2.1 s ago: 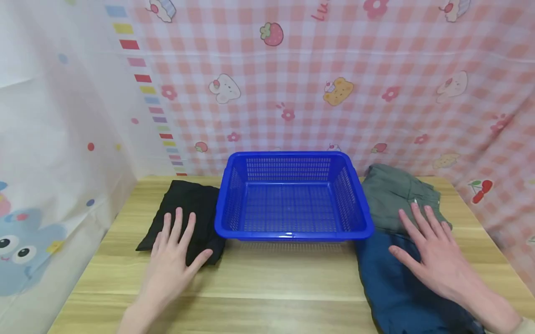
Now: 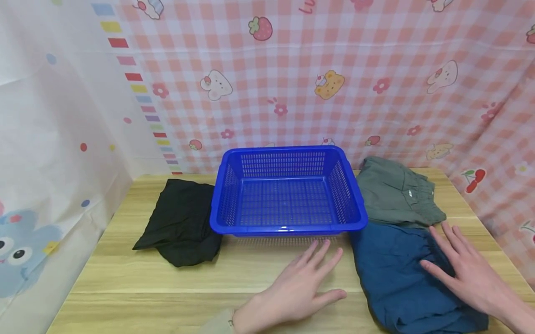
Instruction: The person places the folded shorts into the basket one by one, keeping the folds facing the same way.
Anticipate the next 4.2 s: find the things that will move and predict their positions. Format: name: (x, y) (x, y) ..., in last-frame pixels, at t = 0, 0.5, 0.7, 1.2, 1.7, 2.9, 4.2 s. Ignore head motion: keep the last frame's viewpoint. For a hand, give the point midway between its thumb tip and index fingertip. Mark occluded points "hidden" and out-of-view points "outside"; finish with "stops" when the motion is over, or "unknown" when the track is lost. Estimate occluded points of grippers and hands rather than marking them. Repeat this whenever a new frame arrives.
folded dark blue shorts: (409, 277) (409, 277) (409, 277) (404, 281) (397, 283) (381, 291) (312, 287)
left hand: (339, 264) (352, 255) (354, 252) (349, 246) (347, 245) (337, 254) (275, 259)
right hand: (417, 238) (414, 242) (412, 244) (409, 248) (404, 252) (397, 266) (324, 259)

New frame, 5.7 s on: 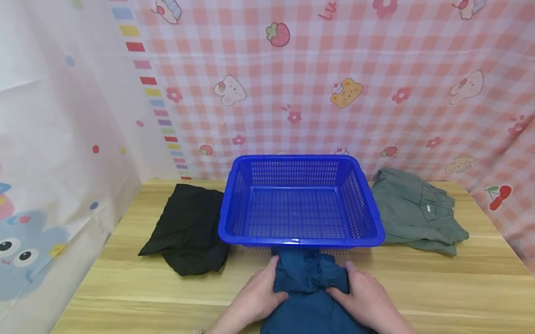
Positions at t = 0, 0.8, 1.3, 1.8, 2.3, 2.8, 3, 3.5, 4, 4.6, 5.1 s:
folded dark blue shorts: (312, 301) (312, 299) (316, 301) (321, 296) (322, 274) (323, 270) (321, 269) (320, 265) (310, 243) (303, 209) (304, 176)
left hand: (282, 268) (282, 265) (288, 270) (291, 263) (284, 244) (282, 239) (281, 238) (280, 235) (272, 214) (264, 182) (259, 145)
right hand: (328, 277) (329, 268) (333, 268) (344, 262) (361, 243) (361, 239) (360, 239) (357, 232) (347, 211) (334, 175) (339, 135)

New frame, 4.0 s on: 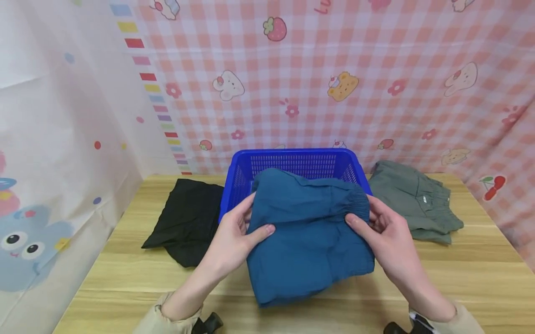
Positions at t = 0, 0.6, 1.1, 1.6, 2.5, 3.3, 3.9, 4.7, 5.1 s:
folded dark blue shorts: (308, 234) (300, 202) (299, 169) (294, 161) (284, 187) (282, 197) (280, 200) stops
left hand: (271, 206) (262, 176) (257, 139) (257, 140) (255, 167) (255, 179) (269, 197) (269, 200) (273, 188)
right hand: (343, 202) (331, 168) (335, 128) (321, 127) (305, 164) (305, 178) (297, 195) (298, 199) (310, 187)

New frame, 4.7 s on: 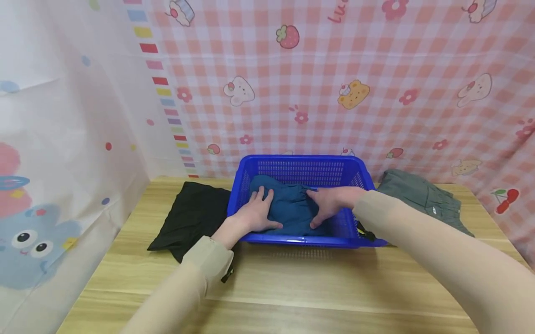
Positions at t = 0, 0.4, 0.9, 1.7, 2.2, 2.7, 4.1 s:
left hand: (276, 205) (280, 194) (292, 202) (336, 228) (351, 244) (375, 255) (427, 253)
right hand: (305, 205) (318, 193) (338, 204) (370, 216) (400, 217) (422, 215) (430, 214)

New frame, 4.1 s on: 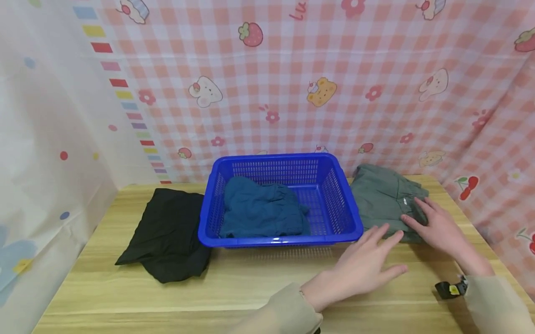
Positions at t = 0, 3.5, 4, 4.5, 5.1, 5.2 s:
folded gray-green shorts: (388, 203) (402, 284) (387, 290) (356, 294) (321, 296) (315, 295)
left hand: (398, 244) (365, 258) unknown
right hand: (400, 205) (408, 252) (392, 260) (370, 268) (340, 271) (333, 269)

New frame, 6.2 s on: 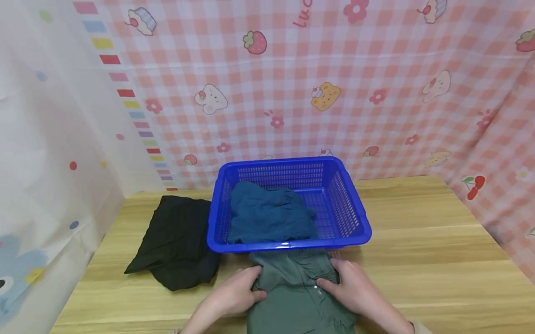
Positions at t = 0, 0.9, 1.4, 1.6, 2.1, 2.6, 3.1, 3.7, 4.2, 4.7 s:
folded gray-green shorts: (297, 298) (303, 290) (303, 270) (303, 261) (300, 250) (289, 235) (285, 216) (282, 170) (281, 175) (275, 190)
left hand: (265, 281) (263, 293) (268, 259) (267, 245) (261, 230) (250, 219) (247, 200) (242, 156) (246, 162) (241, 174)
right hand: (317, 274) (322, 270) (332, 249) (335, 242) (333, 225) (323, 211) (320, 191) (320, 145) (312, 151) (300, 169)

